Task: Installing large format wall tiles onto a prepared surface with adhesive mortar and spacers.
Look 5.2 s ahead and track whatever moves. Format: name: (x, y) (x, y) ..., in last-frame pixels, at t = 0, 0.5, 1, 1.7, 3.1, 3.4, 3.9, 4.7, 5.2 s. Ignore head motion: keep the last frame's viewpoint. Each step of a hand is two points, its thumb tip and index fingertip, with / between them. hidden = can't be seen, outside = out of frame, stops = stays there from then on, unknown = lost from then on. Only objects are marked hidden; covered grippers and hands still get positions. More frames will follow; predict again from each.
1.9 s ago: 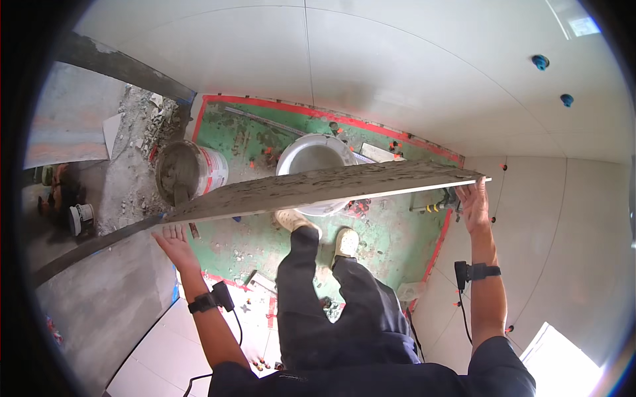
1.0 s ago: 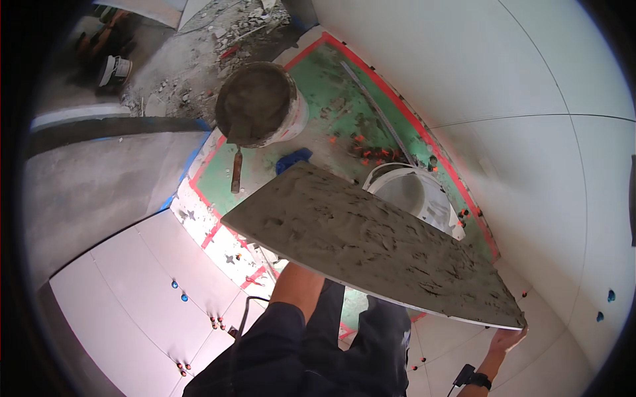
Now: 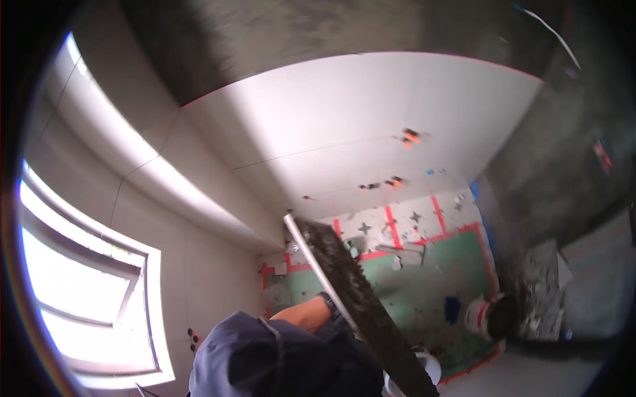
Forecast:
large white wall tile: (353, 298) (316, 268) (322, 141) outside (317, 18) (327, 23) (351, 26) (303, 11) (262, 17)
left hand: (351, 268)/(366, 271) (270, 245)/(282, 238) (252, 173)/(267, 165) (227, 60)/(231, 90) (210, 71)/(226, 88) (209, 69)/(218, 93) (199, 76)/(205, 93) (219, 44)/(186, 32) (211, 39)/(176, 33)
right hand: outside (531, 265)/(526, 267) (558, 123)/(563, 124) outside outside outside outside (409, 8)/outside unknown

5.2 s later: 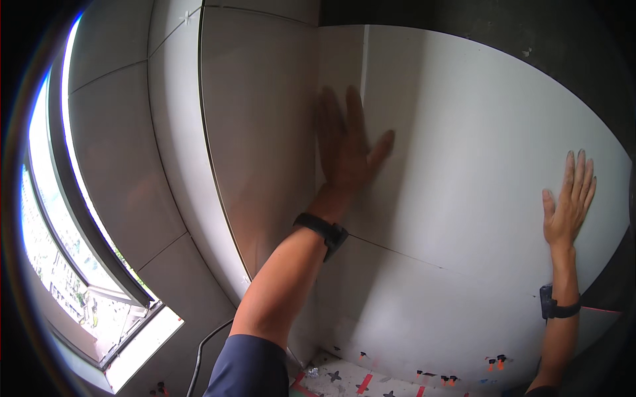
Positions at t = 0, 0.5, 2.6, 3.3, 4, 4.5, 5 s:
large white wall tile: (467, 154) (459, 157) (556, 211) (529, 188) (472, 168) (465, 173) (456, 191)
left hand: (387, 135)/(350, 90) (379, 133)/(339, 91) (457, 134)/(462, 88) (450, 122)/(449, 75) (403, 127)/(393, 78) (400, 132)/(391, 85) (396, 120)/(390, 75)

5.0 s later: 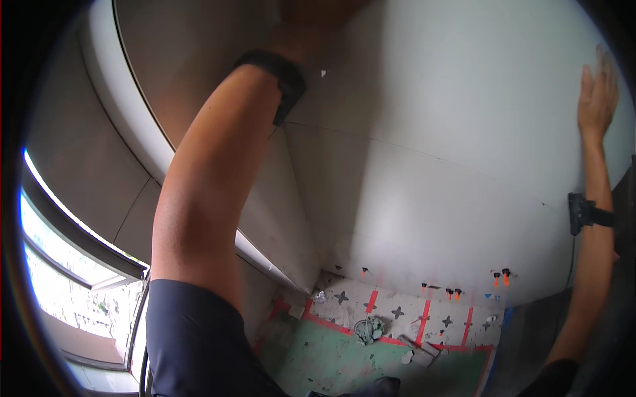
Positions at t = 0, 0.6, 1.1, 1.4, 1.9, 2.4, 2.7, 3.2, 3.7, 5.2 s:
large white wall tile: (462, 60) (481, 85) (528, 124) (532, 101) (512, 119) (522, 72) (524, 66) (533, 79) (546, 88) (551, 117)
left hand: outside (390, 23)/outside (333, 30)/outside (390, 31)/outside (511, 112)/(514, 65) (520, 105)/(527, 59) (544, 57)/(558, 22) (535, 46)/(555, 22) (537, 42)/(556, 18) (539, 52)/(560, 27)

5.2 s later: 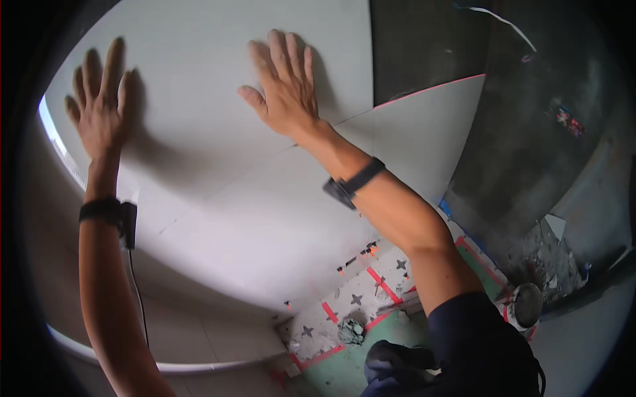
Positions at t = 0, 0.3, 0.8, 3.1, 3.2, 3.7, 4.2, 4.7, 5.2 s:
large white wall tile: (194, 84) (214, 54) (222, 45) (94, 161) (103, 158) (111, 161) (137, 157) (121, 162) (125, 181)
left hand: (134, 67)/(123, 32) (132, 62)/(122, 23) (153, 42)/(132, 9) (70, 166)/(41, 158) (90, 169)/(58, 163) (157, 240)/(123, 231) (166, 247)/(123, 235) (161, 244)/(119, 225) (165, 241)/(115, 225)
right hand: (257, 65)/(280, 19) (282, 37)/outside (265, 26)/outside unknown

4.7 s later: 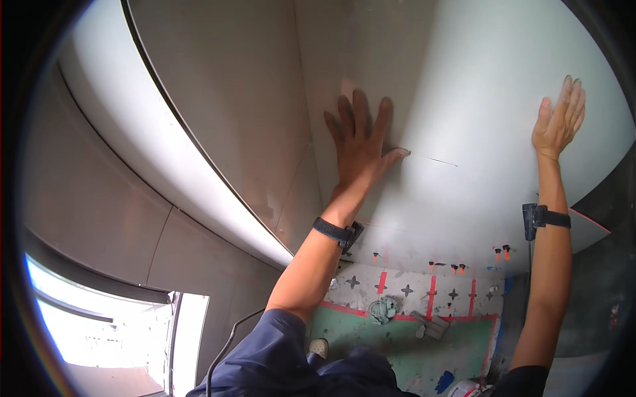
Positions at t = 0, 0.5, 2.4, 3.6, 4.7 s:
large white wall tile: (462, 69) (452, 87) (461, 100) (578, 104) (564, 123)
left hand: (404, 154)/(383, 101) (409, 155)/(367, 93) outside unknown

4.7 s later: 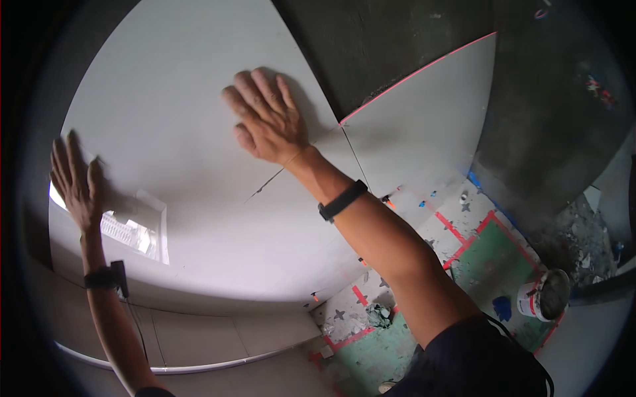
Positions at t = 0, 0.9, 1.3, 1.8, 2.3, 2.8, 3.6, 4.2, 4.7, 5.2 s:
large white wall tile: (184, 129) (117, 213) (121, 208) (113, 225) (124, 198) (129, 190) (149, 149) (146, 159) (118, 218) (103, 258)
left hand: (93, 163)/(71, 133) (88, 192)/(67, 169) (86, 189)/(63, 168) (84, 196)/(61, 175) (83, 205)/(63, 184) (84, 193)/(58, 178) (98, 158)/(67, 136) (107, 149)/(72, 128) (76, 230)/(53, 221) (76, 237)/(53, 231)
right hand: (237, 128)/(226, 94) (78, 142)/(75, 79) (84, 116)/(91, 50) (67, 165)/(53, 105) (119, 66)/outside (147, 34)/outside (152, 62)/outside (179, 42)/outside (159, 57)/(134, 30) (78, 235)/(51, 211)

